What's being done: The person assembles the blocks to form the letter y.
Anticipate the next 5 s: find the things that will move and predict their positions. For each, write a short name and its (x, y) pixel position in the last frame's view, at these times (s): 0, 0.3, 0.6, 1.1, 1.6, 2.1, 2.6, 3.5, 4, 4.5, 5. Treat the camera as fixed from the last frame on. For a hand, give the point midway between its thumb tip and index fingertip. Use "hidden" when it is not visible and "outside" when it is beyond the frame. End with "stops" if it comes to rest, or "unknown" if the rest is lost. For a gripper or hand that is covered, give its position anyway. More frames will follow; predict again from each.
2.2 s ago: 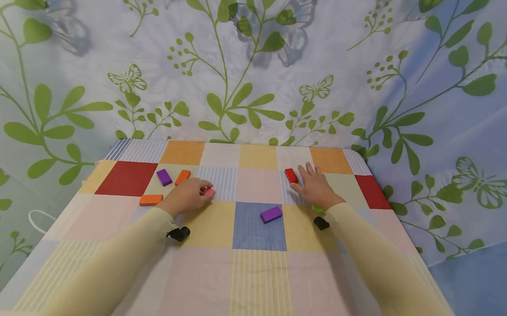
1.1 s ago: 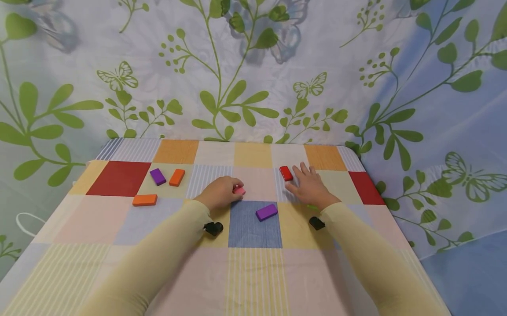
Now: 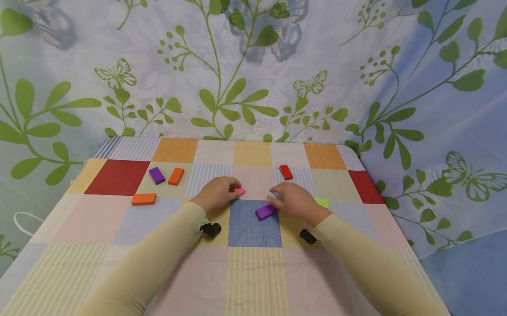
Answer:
purple block: (266, 211) (265, 212) (265, 210) (265, 210) (264, 210) (264, 205) (263, 188) (254, 179) (250, 180) stops
right hand: (273, 198) (268, 209) (267, 215) (265, 217) (266, 216) (267, 208) (265, 192) (256, 181) (254, 185) stops

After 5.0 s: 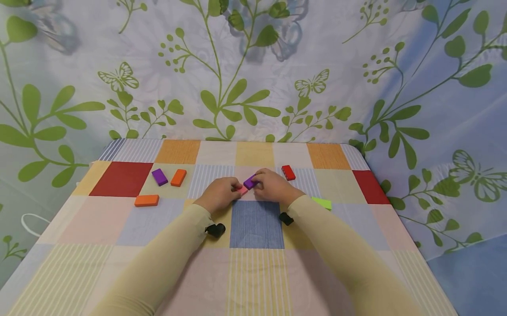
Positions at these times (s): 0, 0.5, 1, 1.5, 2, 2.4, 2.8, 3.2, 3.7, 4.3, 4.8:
right hand: (257, 187) (256, 188) (256, 188) (256, 189) (259, 188) (269, 184) (282, 183) (292, 179) stops

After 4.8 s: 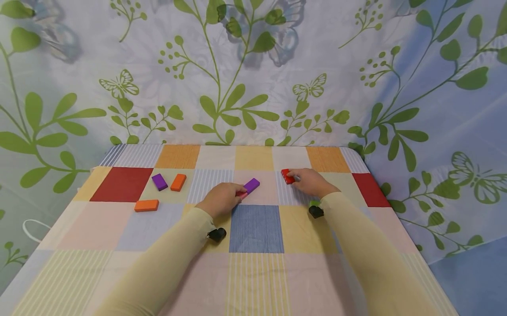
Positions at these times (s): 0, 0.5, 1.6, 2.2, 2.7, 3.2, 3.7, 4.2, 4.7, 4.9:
red block: (288, 176) (287, 176) (287, 177) (285, 176) (279, 174) (275, 173) (270, 173) (267, 173) stops
right hand: (294, 181) (293, 181) (292, 181) (290, 181) (284, 177) (279, 176) (274, 176) (271, 176) stops

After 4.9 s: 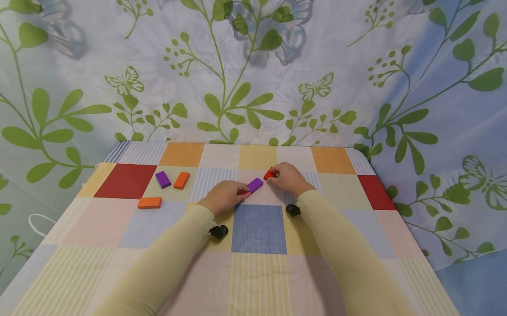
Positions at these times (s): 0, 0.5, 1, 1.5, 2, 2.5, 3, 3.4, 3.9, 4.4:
right hand: (273, 177) (275, 177) (273, 177) (271, 177) (269, 178) (269, 179) (272, 176) (291, 180) (316, 196) (323, 210)

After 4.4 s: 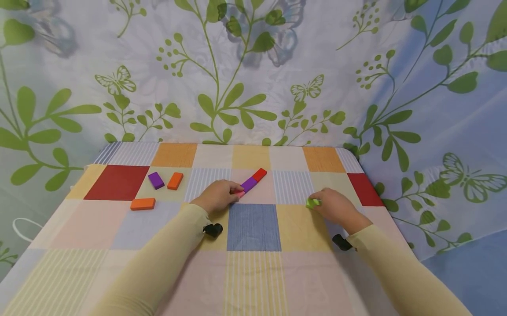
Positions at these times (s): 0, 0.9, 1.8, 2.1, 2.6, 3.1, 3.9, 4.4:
lime green block: (314, 204) (314, 204) (295, 205) (286, 204) (273, 206) (263, 206) (256, 206) (248, 204)
left hand: (245, 195) (245, 196) (245, 197) (245, 197) (242, 195) (231, 195) (221, 197) (218, 197)
right hand: (315, 207) (318, 206) (299, 203) (290, 204) (278, 204) (269, 205) (261, 204) (253, 203)

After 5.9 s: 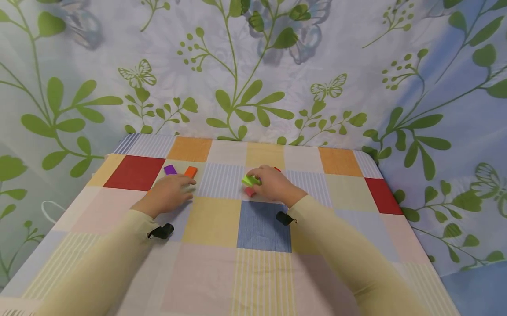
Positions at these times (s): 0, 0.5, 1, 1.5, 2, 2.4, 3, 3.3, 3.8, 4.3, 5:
lime green block: (250, 180) (244, 175) (239, 175) (239, 178) (238, 181) stops
left hand: (196, 191) (174, 198) stops
right hand: (254, 183) (248, 177) (243, 176) (242, 178) (243, 178) (243, 179) (244, 180) (243, 178) (240, 180) (242, 177) (265, 185)

